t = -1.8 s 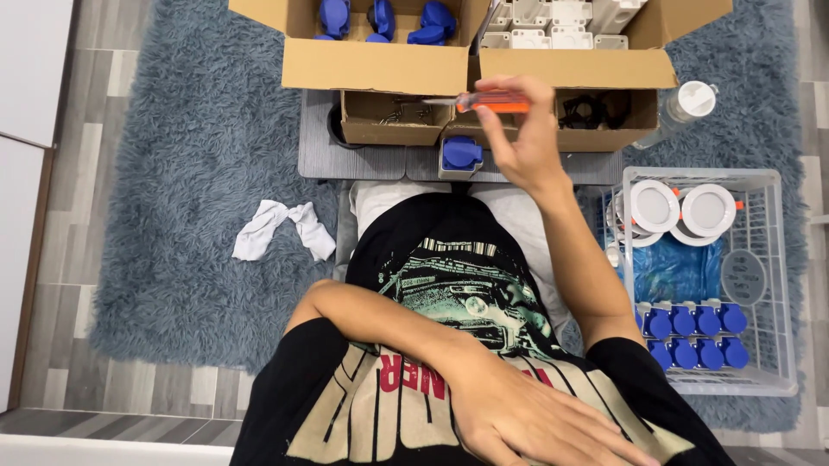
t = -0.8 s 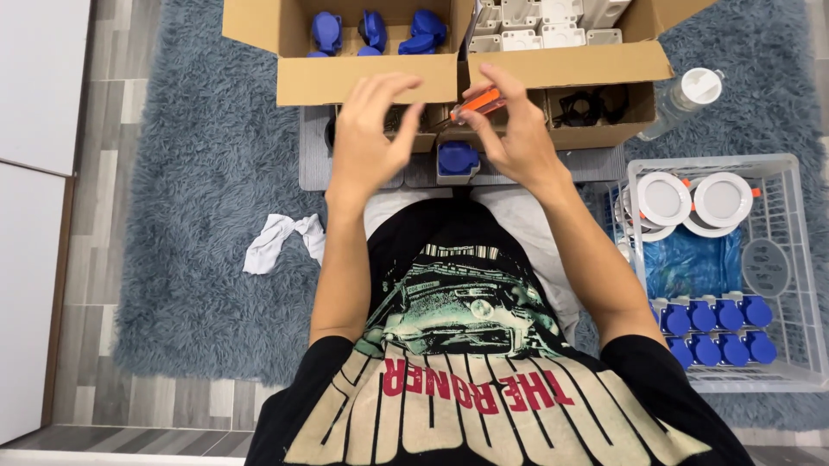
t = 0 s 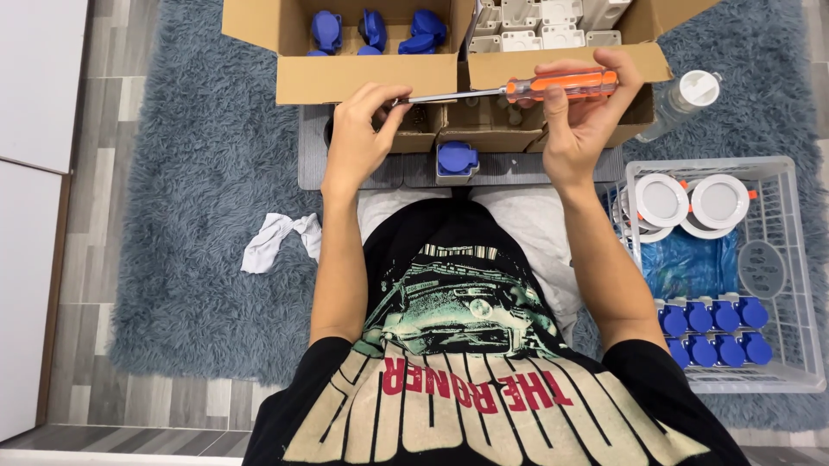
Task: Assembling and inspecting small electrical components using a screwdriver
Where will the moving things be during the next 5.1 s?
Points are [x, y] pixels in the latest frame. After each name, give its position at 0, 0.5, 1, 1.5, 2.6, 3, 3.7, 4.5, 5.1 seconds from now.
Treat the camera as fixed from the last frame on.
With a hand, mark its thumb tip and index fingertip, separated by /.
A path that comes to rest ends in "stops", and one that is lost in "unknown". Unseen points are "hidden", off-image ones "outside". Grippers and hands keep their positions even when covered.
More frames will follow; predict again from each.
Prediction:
orange-handled screwdriver: [518, 89] [523, 89] [531, 92] [539, 105] [561, 104] [546, 89] [520, 97] [499, 93] [493, 99]
small dark screw: [402, 101] [403, 95] [406, 97] [396, 107] [463, 148] [472, 144] [473, 149] [469, 157] [465, 160]
left hand: [405, 108]/[409, 91] [395, 100]/[400, 89] [399, 102]/[399, 94] [396, 117]/[389, 102] [451, 183]/[447, 144] [467, 187]/[455, 149] [467, 189]/[457, 161] [469, 193]/[466, 152] [469, 193]/[468, 155]
right hand: [551, 84]/[597, 57] [559, 83]/[604, 57] [570, 86]/[616, 62] [586, 103]/[630, 79] [583, 84]/[662, 33] [560, 67]/[611, 23] [530, 78]/[552, 53] [475, 88]/[503, 26] [482, 112]/[482, 39]

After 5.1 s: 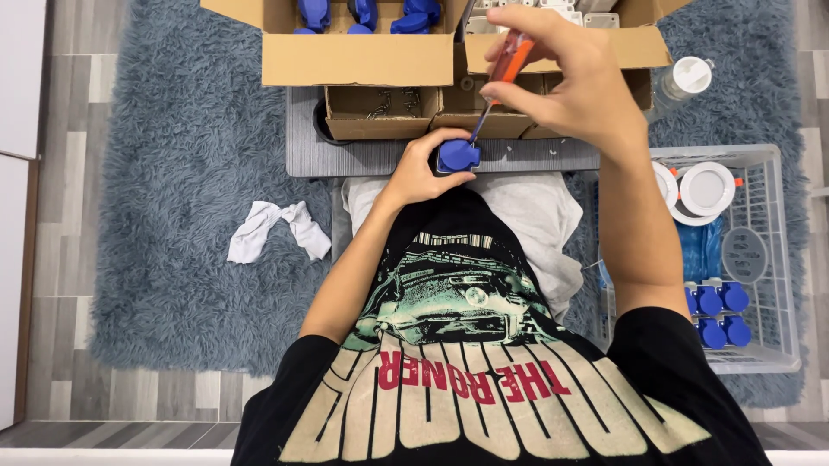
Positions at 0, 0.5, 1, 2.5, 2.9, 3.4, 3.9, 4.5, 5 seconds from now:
orange-handled screwdriver: [500, 79] [497, 85] [498, 78] [501, 86] [494, 91] [498, 89] [496, 91] [486, 90] [480, 85]
right hand: [487, 93]/[491, 14] [494, 94]/[483, 18] [464, 72]/[489, 8] [458, 74]/[475, 20] [495, 100]/[471, 19] [457, 78]/[478, 20] [505, 94]/[497, 18] [499, 93]/[470, 23] [456, 85]/[458, 8]

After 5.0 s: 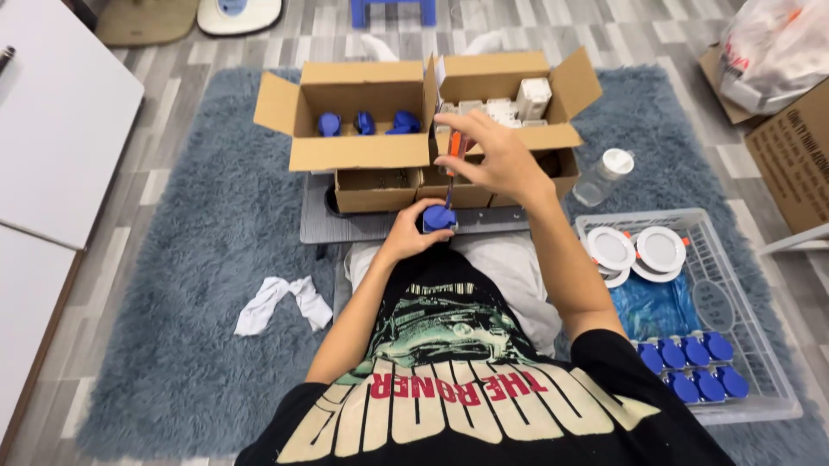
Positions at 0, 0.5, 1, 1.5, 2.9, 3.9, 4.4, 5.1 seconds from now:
orange-handled screwdriver: [453, 160] [456, 157] [456, 168] [461, 170] [454, 171] [457, 160] [438, 177] [452, 174]
left hand: [453, 238]/[447, 205] [452, 233]/[446, 203] [451, 241]/[445, 211] [455, 244]/[449, 214] [451, 244]/[446, 214] [450, 240]/[439, 216] [455, 240]/[442, 211] [418, 201]/[403, 175]
right hand: [437, 163]/[434, 115] [447, 161]/[441, 115] [461, 176]/[443, 127] [445, 165]/[466, 160] [455, 175]/[442, 130] [469, 158]/[500, 131] [438, 181]/[453, 153] [460, 169]/[481, 140]

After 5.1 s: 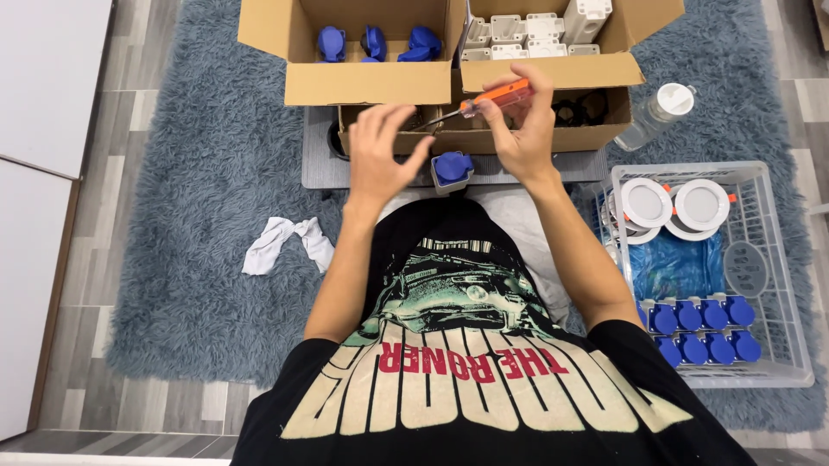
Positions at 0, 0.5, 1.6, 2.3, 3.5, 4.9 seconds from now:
orange-handled screwdriver: [473, 107] [458, 118] [503, 97] [523, 99] [535, 118] [486, 133]
small dark screw: hidden hidden [398, 116] [401, 122] [474, 172] [456, 174]
left hand: [430, 138]/[414, 105] [400, 132]/[401, 111] [401, 124]/[401, 110] [403, 129]/[401, 119] [440, 182]/[450, 158] [449, 191]/[457, 164]
right hand: [483, 101]/[513, 64] [454, 119]/[474, 79] [533, 90]/[577, 60] [559, 87]/[610, 59] [553, 90]/[598, 46] [498, 141]/[489, 75]

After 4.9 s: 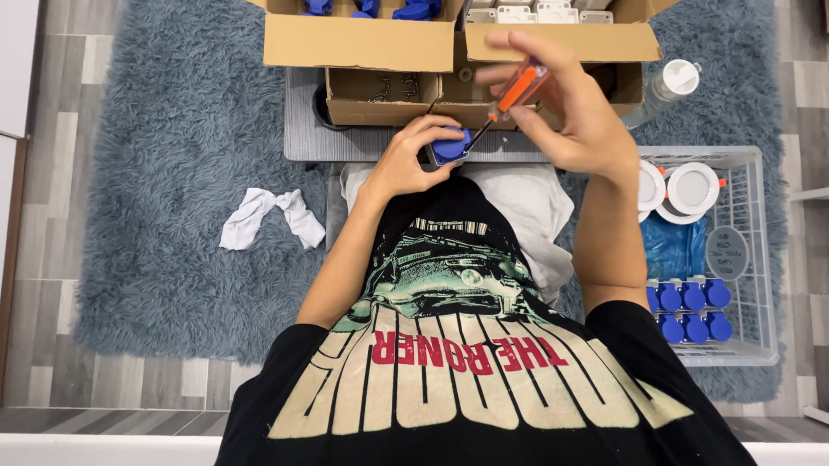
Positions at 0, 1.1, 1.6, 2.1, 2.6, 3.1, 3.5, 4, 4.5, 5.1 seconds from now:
orange-handled screwdriver: [503, 107] [503, 101] [501, 109] [509, 101] [505, 105] [502, 112] [506, 111] [493, 122] stops
right hand: [513, 116]/[513, 41] [480, 96]/[507, 35] [521, 113]/[506, 36] [471, 84]/[520, 26] [485, 112]/[507, 46] [516, 120]/[519, 35] [481, 99]/[524, 55] [491, 130]/[498, 71] [514, 125]/[498, 56] [490, 129]/[485, 78]

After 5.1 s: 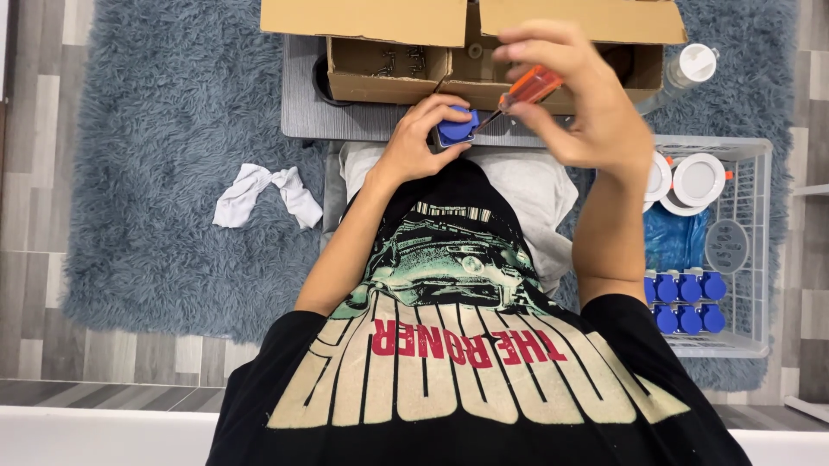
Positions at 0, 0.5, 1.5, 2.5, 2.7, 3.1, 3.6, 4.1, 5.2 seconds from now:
orange-handled screwdriver: [512, 100] [518, 97] [594, 129] [508, 72] [466, 75] [463, 74] [533, 77] [546, 80] [545, 97]
small dark screw: hidden hidden hidden hidden hidden hidden [414, 55] [405, 64] [398, 93]
left hand: [464, 148]/[465, 123] [466, 145]/[467, 120] [455, 339]/[456, 344] [511, 295]/[513, 290] [508, 291]/[507, 284] [481, 229]/[478, 220] [409, 86]/[401, 54] [411, 72]/[409, 55] [389, 96]/[392, 84]
right hand: [510, 108]/[511, 51] [513, 91]/[547, 22] [635, 116]/[711, 66] [534, 87]/[580, 70] [475, 90]/[506, 72] [462, 88]/[484, 63] [563, 87]/[602, 73] [591, 86]/[629, 75] [602, 100]/[636, 83]

